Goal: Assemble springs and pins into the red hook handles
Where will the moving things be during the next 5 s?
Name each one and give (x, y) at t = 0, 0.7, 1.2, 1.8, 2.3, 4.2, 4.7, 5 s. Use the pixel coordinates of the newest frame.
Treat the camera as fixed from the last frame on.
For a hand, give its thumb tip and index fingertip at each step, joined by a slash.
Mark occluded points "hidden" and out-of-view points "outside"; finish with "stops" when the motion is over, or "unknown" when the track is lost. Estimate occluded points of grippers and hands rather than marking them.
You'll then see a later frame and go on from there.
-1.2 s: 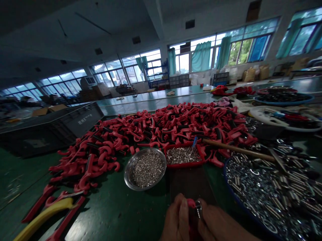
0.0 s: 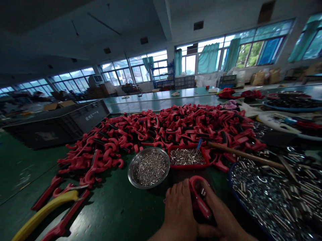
left hand: (220, 234)/(188, 180) (192, 180)/(185, 165) (182, 160)/(179, 157) (194, 188)/(194, 189) (200, 194)/(198, 191) (214, 234)/(199, 186) (209, 231)/(198, 192) (190, 207)/(198, 193)
right hand: (205, 182)/(194, 180) (192, 158)/(194, 155) (193, 155)/(195, 155) (212, 186)/(212, 192) (218, 188)/(214, 191) unknown

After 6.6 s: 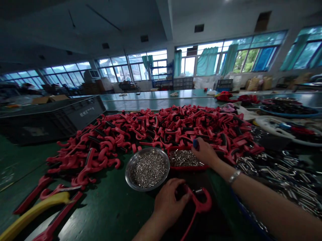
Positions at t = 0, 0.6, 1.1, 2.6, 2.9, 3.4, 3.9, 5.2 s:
red hook handle assembly: (197, 202) (195, 204) (195, 203) (193, 196) (193, 196) (194, 196) (192, 195) (195, 200)
blue-handled screwdriver: (195, 145) (209, 178) (210, 182) (207, 171) (210, 172) (205, 168) (201, 175) (205, 145)
left hand: (189, 196)/(185, 181) (187, 194)/(185, 181) (187, 194)/(184, 181) (178, 191)/(181, 179) (179, 191)/(181, 179) (179, 190)/(182, 179) (179, 190)/(182, 179) (150, 171)/(151, 170)
right hand: (192, 146)/(194, 144) (201, 182)/(204, 178) (202, 184)/(205, 182) (199, 173)/(205, 171) (199, 175)/(206, 172) (197, 170)/(201, 170) (194, 180)/(197, 174) (157, 168)/(158, 164)

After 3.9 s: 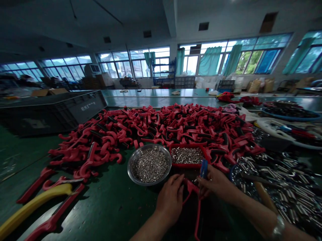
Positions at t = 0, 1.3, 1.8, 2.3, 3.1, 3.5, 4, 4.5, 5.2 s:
red hook handle assembly: (195, 191) (198, 195) (198, 195) (198, 195) (200, 196) (199, 196) (198, 197) (199, 204) (198, 201)
blue-handled screwdriver: (203, 171) (207, 143) stops
left hand: (181, 186)/(184, 175) (152, 166)/(153, 165) (154, 166)/(154, 166) (154, 167)/(154, 168) (192, 190)/(191, 191) (191, 190)/(190, 192) (190, 188)/(189, 191) (196, 176)/(194, 190) (190, 177)/(194, 191)
right hand: (197, 176)/(199, 171) (159, 164)/(160, 160) (161, 162)/(162, 160) (196, 176)/(196, 177) (209, 178)/(205, 177) (210, 181)/(203, 179) (218, 190)/(201, 183) (197, 184)/(195, 191) (199, 185)/(198, 189)

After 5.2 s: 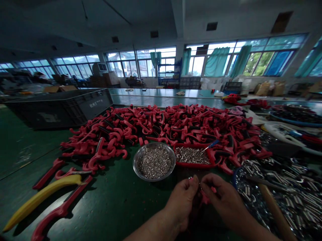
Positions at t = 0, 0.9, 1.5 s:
red hook handle assembly: (203, 197) (195, 192) (200, 196)
left hand: (195, 175)/(198, 190) (183, 186)/(187, 187) (188, 187)/(191, 188)
right hand: (203, 183)/(202, 188) (213, 196)/(199, 189) (218, 197)/(209, 185)

